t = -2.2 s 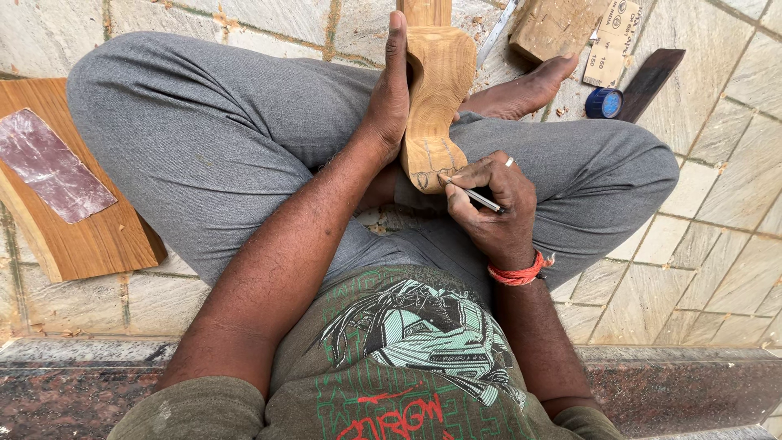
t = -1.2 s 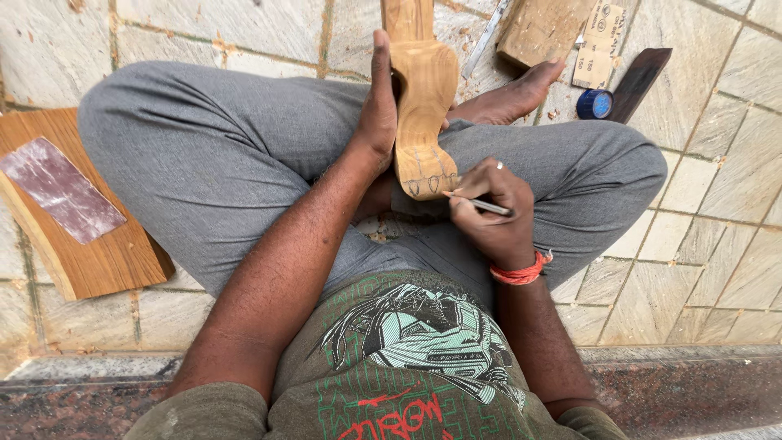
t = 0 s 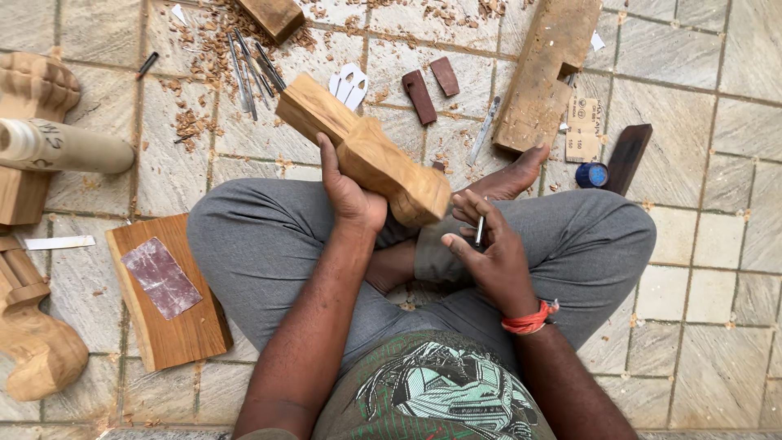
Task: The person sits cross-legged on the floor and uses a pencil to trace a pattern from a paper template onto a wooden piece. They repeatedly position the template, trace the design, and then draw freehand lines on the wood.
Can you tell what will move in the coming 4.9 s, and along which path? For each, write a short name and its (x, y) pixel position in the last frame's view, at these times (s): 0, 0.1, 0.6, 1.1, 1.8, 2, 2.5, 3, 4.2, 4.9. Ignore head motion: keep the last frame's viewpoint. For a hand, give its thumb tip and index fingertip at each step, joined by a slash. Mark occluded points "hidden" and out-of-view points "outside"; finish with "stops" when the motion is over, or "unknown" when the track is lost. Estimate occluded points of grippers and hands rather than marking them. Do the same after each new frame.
carved wooden furniture leg with pencil marks: (364, 149) (346, 137) (354, 127) (363, 133) (368, 126) (369, 126) (352, 143) (352, 143) (326, 123) (326, 123)
pencil: (480, 230) (463, 212) (435, 156) (458, 143) (507, 118) (507, 120) (496, 72) (490, 70) (440, 104) (435, 106)
white paper template with cutouts: (349, 86) (349, 86) (349, 86) (349, 86) (349, 86) (349, 86) (345, 79) (349, 82) (396, 112) (396, 112)
left hand: (317, 144)/(345, 125) (298, 140)/(324, 120) (322, 133)/(327, 132) (378, 163)/(365, 108) (388, 165)/(354, 119) (378, 164)/(355, 123) (357, 98)/(331, 82) (347, 83)/(327, 70) (367, 141)/(378, 113) (390, 131)/(383, 116)
right hand: (442, 238)/(466, 187) (439, 237)/(464, 185) (414, 167)/(434, 120) (445, 143)/(455, 120) (512, 102)/(491, 94) (504, 105)/(494, 93) (480, 69)/(481, 54) (472, 59)/(473, 50) (416, 113)/(424, 97) (411, 115)/(420, 99)

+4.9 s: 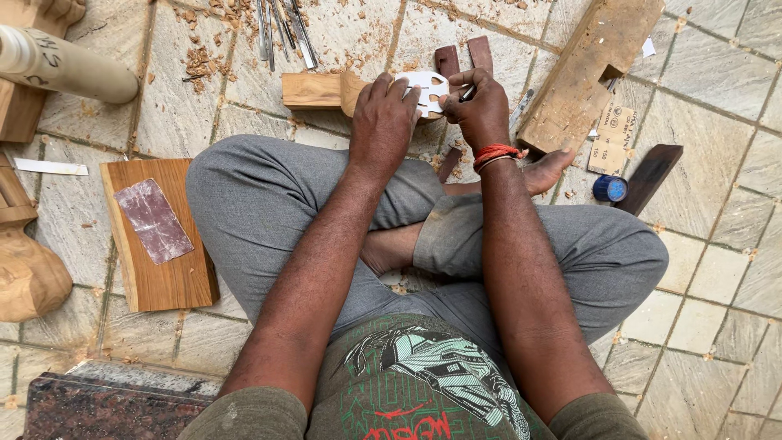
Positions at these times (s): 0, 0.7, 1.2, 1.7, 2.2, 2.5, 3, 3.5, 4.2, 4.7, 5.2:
left hand: (416, 112)/(411, 95) (414, 109)/(412, 104) (420, 106)/(413, 106) (420, 107)/(418, 100) (421, 105)/(417, 98) (426, 114)/(421, 97) (426, 114)/(421, 94) (422, 112)/(415, 97) (423, 110)/(420, 99) (433, 115)/(418, 96) (428, 113)/(428, 87)
right hand: (440, 98)/(452, 84) (442, 96)/(448, 85) (442, 96)/(451, 85) (443, 98)/(454, 90) (445, 98)/(455, 90) (446, 96)/(455, 92) (448, 95)/(455, 90) (450, 96)/(457, 88) (453, 95)/(459, 88) (451, 96)/(458, 88) (450, 80)/(455, 87)

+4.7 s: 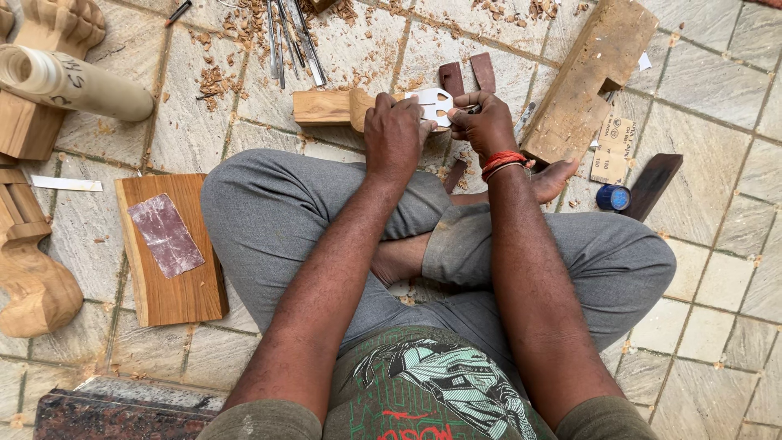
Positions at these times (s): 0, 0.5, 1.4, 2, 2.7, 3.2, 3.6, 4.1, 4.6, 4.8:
pencil: (469, 110) (470, 100) (461, 110) (469, 106) (476, 97) (462, 96) (460, 97) (468, 95) (470, 117) (468, 117)
left hand: (433, 130)/(419, 112) (428, 128)/(428, 104) (419, 122)/(429, 103) (430, 129)/(428, 105) (429, 129)/(429, 105) (420, 124)/(429, 102) (423, 121)/(428, 105) (425, 124)/(429, 103) (434, 127)/(431, 105) (432, 125)/(431, 106)
right hand: (450, 111)/(456, 104) (449, 96)/(453, 103) (442, 111)/(447, 113) (453, 110)/(457, 112) (464, 95)/(463, 100) (449, 91)/(450, 96) (446, 94)/(447, 99) (458, 90)/(458, 98) (458, 113)/(459, 124) (451, 115)/(454, 123)

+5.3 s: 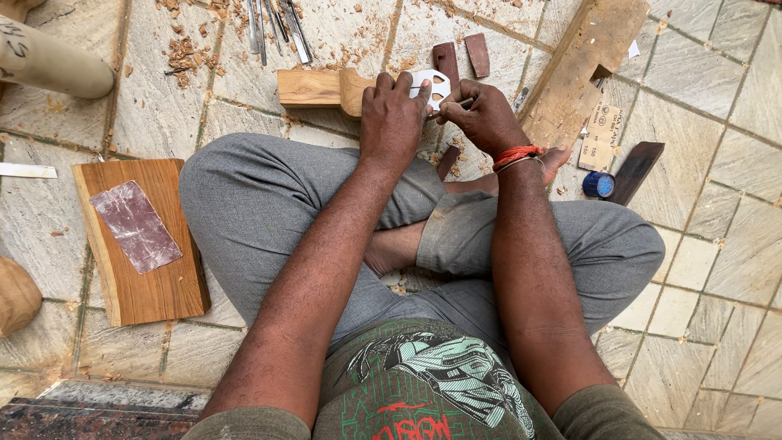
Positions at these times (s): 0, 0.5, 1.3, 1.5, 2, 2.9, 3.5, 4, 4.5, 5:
pencil: (458, 105) (458, 102) (471, 101) (495, 79) (436, 60) (384, 32) (434, 11) (415, 65) (420, 72) (425, 75)
left hand: (425, 109)/(424, 89) (424, 107)/(424, 85) (429, 109)/(425, 87) (426, 110)/(424, 86) (425, 106)/(385, 39) (431, 101)/(377, 30) (438, 100)/(379, 30) stops
right hand: (441, 104)/(446, 110) (443, 100)/(445, 107) (461, 100)/(461, 108) (480, 73)/(480, 79) (447, 76)/(438, 77) (393, 8)/(388, 12) (428, 37)/outside (416, 71)/(418, 67) (436, 66)/(431, 70) (450, 60)/(439, 68)

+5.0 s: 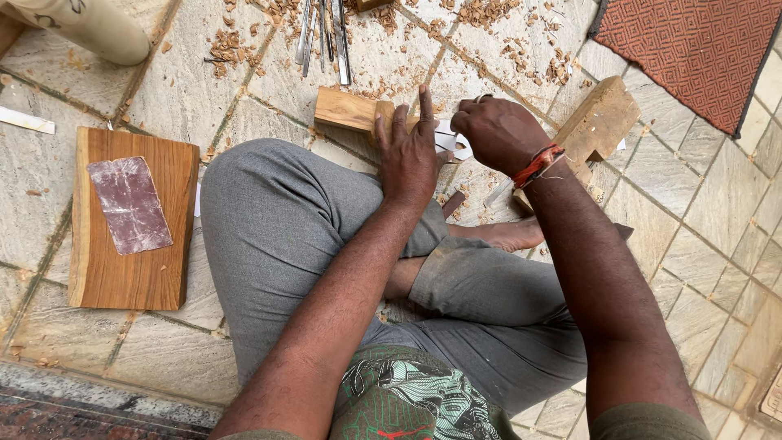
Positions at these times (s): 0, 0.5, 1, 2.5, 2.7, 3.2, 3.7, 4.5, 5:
carved wooden furniture leg with pencil marks: (381, 116) (381, 116) (381, 116) (388, 127) (383, 128) (450, 198) (439, 208) stops
pencil: (447, 133) hidden hidden (558, 129) (557, 152) (479, 271) (464, 274) (462, 275) (460, 283)
white paper template with cutouts: (451, 142) (441, 143) (438, 137) (493, 160) stops
left hand: (451, 156)/(422, 89) (443, 151)/(423, 88) (444, 152)/(419, 88) (396, 121)/(384, 147) (401, 120)/(388, 128) (467, 211)/(436, 182) (456, 218)/(422, 179) (451, 223)/(420, 184) (449, 221)/(419, 184)
right hand: (472, 126)/(461, 130) (450, 135)/(446, 136) (458, 137)/(446, 138) (578, 134)/(570, 123) (583, 158)/(566, 150) (481, 271)/(476, 265) (454, 268)/(449, 265) (451, 272)/(447, 274) (447, 281)/(444, 283)

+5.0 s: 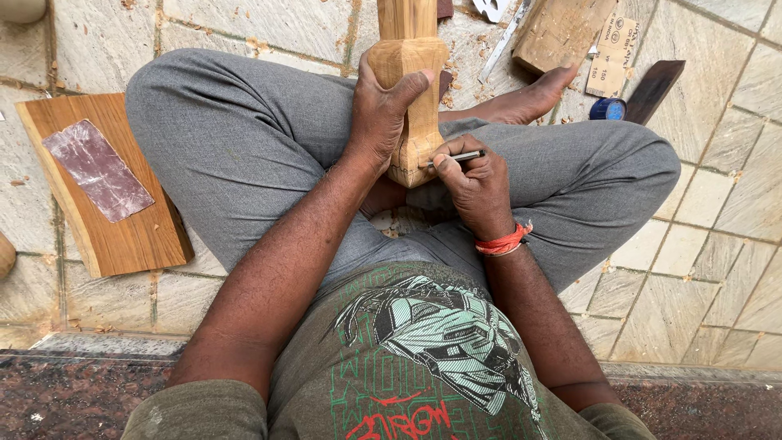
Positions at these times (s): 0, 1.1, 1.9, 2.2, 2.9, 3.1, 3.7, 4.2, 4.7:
carved wooden furniture leg with pencil marks: (408, 71) (391, 69) (394, 71) (394, 69) (413, 80) stops
pencil: (455, 159) (449, 192) (454, 191) (463, 185) (457, 182) (442, 185) (437, 186) (442, 185) (448, 180)
left hand: (423, 80)/(389, 47) (435, 68)/(357, 39) (437, 71)/(358, 40) (433, 71)/(359, 41) (422, 72)/(376, 41) (421, 75)/(386, 40) stops
right hand: (438, 158)/(436, 162) (434, 177)/(437, 171) (433, 175)/(439, 172) (441, 171)/(446, 167) (437, 175)/(439, 173) (425, 179)/(426, 174) (419, 180)/(422, 174) (423, 181)/(428, 175) (428, 176)/(432, 170)

